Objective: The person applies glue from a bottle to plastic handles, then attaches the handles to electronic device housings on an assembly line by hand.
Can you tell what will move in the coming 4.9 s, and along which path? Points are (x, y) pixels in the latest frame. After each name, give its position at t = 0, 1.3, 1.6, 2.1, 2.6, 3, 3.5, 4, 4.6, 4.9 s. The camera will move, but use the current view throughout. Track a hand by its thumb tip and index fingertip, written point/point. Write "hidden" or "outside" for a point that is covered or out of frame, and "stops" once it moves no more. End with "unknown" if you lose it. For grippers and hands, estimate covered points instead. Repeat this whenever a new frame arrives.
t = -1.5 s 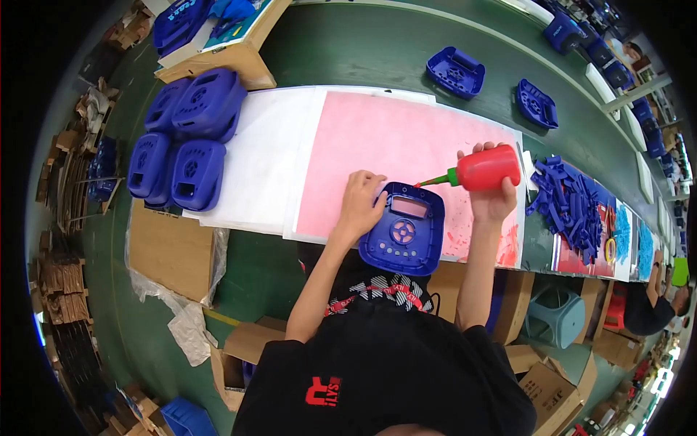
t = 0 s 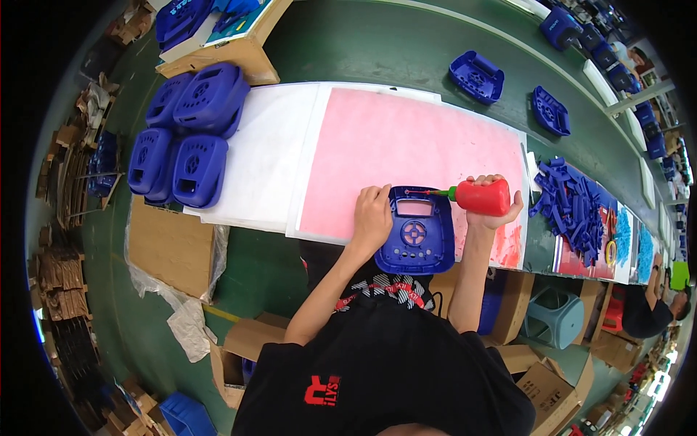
red glue bottle with green nozzle: (480, 197) (499, 191) (547, 209) (518, 224) stops
blue plastic device housing: (414, 231) (442, 240) (442, 239) (443, 236) (440, 236) (433, 233) (420, 234) (414, 231) (402, 236) (390, 239)
small blue plastic handle: hidden hidden hidden hidden (540, 202) (519, 180) (415, 189) stops
right hand: (519, 194)/(496, 179) (517, 204)/(500, 180) (556, 218)/(537, 188) (516, 212)/(523, 197) (542, 206)/(541, 198) (507, 188)/(502, 179) (424, 199)/(423, 177) (419, 204)/(415, 182) (411, 208)/(429, 166) (442, 210)/(452, 204)

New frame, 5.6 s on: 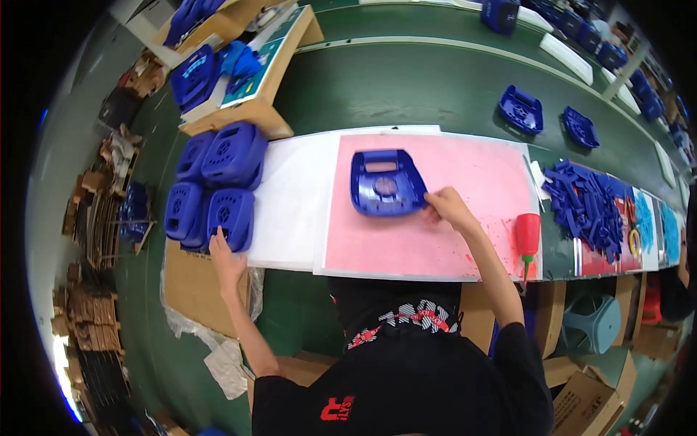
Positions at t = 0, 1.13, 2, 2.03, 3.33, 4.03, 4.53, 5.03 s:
red glue bottle with green nozzle: (527, 235) (527, 235) (527, 235) (527, 235) (484, 205) (483, 205) (480, 205) (492, 210)
blue plastic device housing: (386, 183) (449, 113) stops
blue plastic device housing: (230, 217) (397, 228) (365, 244) stops
small blue plastic handle: (380, 156) (453, 98) stops
left hand: (239, 251)/(218, 226) (407, 279)/(406, 236) (387, 213)/(386, 209) (392, 217)/(385, 217) (412, 250)/(401, 267) stops
right hand: (425, 194)/(424, 210) (431, 279)/(443, 248) (506, 258)/(519, 249) (512, 254)/(527, 245) (517, 193)/(495, 183) (514, 195)/(494, 187) (511, 196)/(492, 188) (525, 205)/(508, 195)

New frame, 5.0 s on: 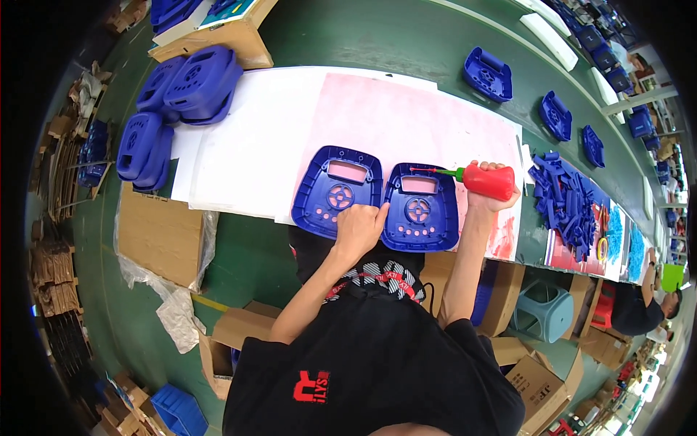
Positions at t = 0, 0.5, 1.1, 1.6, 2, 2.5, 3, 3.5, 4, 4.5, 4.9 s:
red glue bottle with green nozzle: (487, 181) (487, 182) (532, 168) (517, 198) (516, 212) stops
blue plastic device housing: (419, 208) (419, 208) (419, 208) (419, 208) (419, 208) (419, 208) (419, 208) (418, 209) (417, 207) (420, 203) (453, 77)
small blue plastic handle: hidden hidden hidden hidden hidden (547, 172) (422, 166) (407, 169) (407, 168) (418, 166) (466, 57)
left hand: (391, 205)/(375, 222) (389, 205)/(374, 222) (387, 206)/(372, 221) (385, 207)/(368, 221) (382, 208)/(373, 210) (378, 219)/(379, 217) (382, 221)/(378, 204) (382, 221)/(379, 202) (385, 216)/(382, 196) (383, 214)/(379, 198) (380, 215)/(376, 200)
right hand: (517, 183)/(502, 169) (516, 184)/(499, 168) (546, 192)/(535, 160) (518, 198)/(517, 194) (536, 190)/(538, 187) (544, 177)/(547, 176) (430, 175)/(429, 154) (420, 181)/(415, 158) (409, 184)/(423, 159) (453, 215)/(462, 227) (477, 97)/(478, 117)

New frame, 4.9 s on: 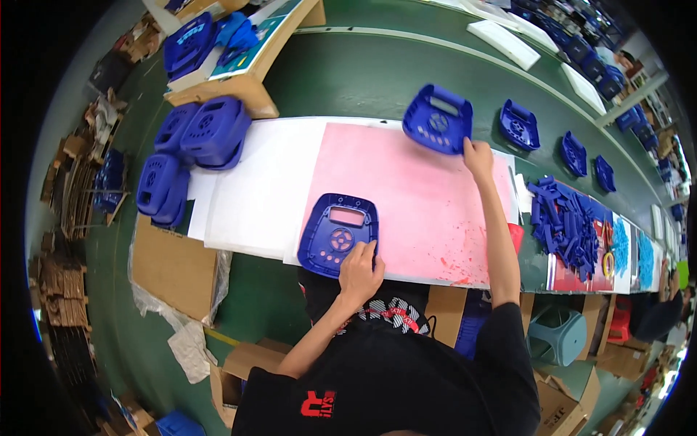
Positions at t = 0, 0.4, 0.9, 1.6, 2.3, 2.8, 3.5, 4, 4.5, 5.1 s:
red glue bottle with green nozzle: (516, 238) (516, 238) (507, 241) (435, 207) (429, 215) (428, 214) (445, 220) (445, 222) (463, 212) (465, 228)
blue plastic device housing: (438, 120) (465, 123) stops
blue plastic device housing: (340, 237) (337, 238) (379, 234) (388, 248) stops
small blue plastic handle: (448, 98) (463, 110) stops
left hand: (378, 257)/(374, 244) (376, 260)/(372, 244) (393, 258)/(395, 245) (365, 228)/(366, 212) (363, 228)/(363, 213) (363, 229)/(364, 213) (363, 229)/(364, 214) (362, 231)/(363, 215) (358, 230)/(360, 215) (356, 228)/(357, 215)
right hand: (463, 135)/(467, 154) (459, 161)/(454, 164) (498, 241)/(525, 238) (483, 224)/(466, 175) (477, 204)/(449, 193) (474, 205)/(446, 194) (490, 212)/(461, 200) (488, 216)/(459, 204) (489, 212)/(474, 195) (465, 222)/(471, 221)

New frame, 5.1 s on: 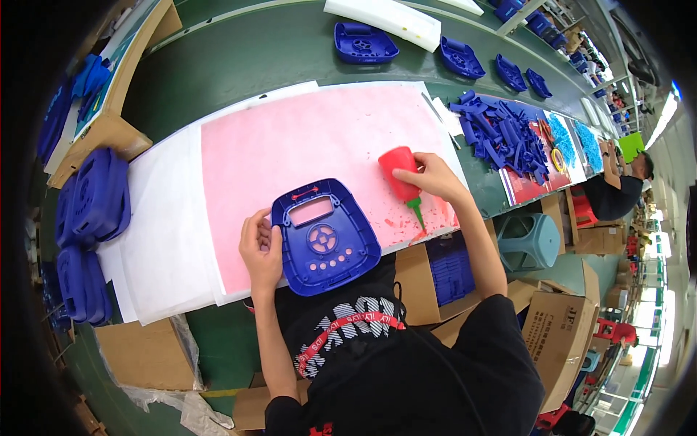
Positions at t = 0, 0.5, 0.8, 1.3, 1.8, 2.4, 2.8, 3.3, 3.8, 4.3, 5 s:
red glue bottle with green nozzle: (401, 174) (422, 170) stops
blue plastic device housing: (323, 237) (323, 238) (325, 236) (319, 239) (317, 238) (318, 238) (316, 238) (314, 238) (314, 235) (328, 235) (307, 53)
small blue plastic handle: hidden (458, 108) (450, 110) (297, 209) (296, 197) (296, 196) (295, 196) (297, 194) (295, 193) (314, 189) (309, 34)
left hand: (276, 227)/(271, 211) (277, 228)/(272, 213) (273, 226)/(269, 211) (297, 218)/(292, 202) (298, 206)/(293, 195) (298, 207)/(296, 197) (296, 207)/(294, 197) (299, 206)/(297, 196) (301, 206)/(298, 200) (156, 195)/(149, 190) (117, 211)/(90, 185)
right hand: (398, 167)/(403, 164) (464, 113)/(470, 108) (455, 112)/(456, 108) (331, 197)/(333, 193) (326, 195)/(319, 188) (326, 196)/(318, 186) (327, 195)/(316, 187) (331, 194)/(321, 185) (329, 197)/(319, 189) (364, 200)/(380, 206) (312, 73)/(303, 78)

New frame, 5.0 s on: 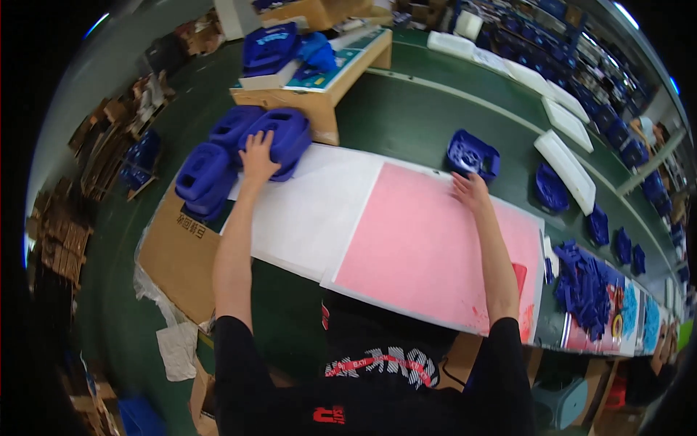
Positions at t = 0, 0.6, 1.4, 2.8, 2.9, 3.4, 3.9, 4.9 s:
red glue bottle with green nozzle: (521, 278) (521, 278) (521, 278) (511, 279) (521, 275) (494, 237) (486, 250) (498, 257)
blue plastic device housing: (473, 157) (483, 170) stops
blue plastic device housing: (277, 137) (365, 194) (357, 251) (361, 256) (363, 260) stops
blue plastic device housing: hidden (381, 199) (447, 267) (436, 271) stops
small blue plastic handle: (479, 143) (500, 176) stops
left hand: (277, 164)/(271, 129) (352, 236)/(332, 198) (315, 256)/(332, 251) (401, 280)/(387, 287) stops
right hand: (468, 172)/(460, 173) (418, 225)/(412, 213) (463, 281)/(470, 269) (500, 284)/(519, 280) (517, 279)/(518, 275) (524, 235)/(499, 220) (510, 241)/(493, 233) (525, 247)/(502, 245)

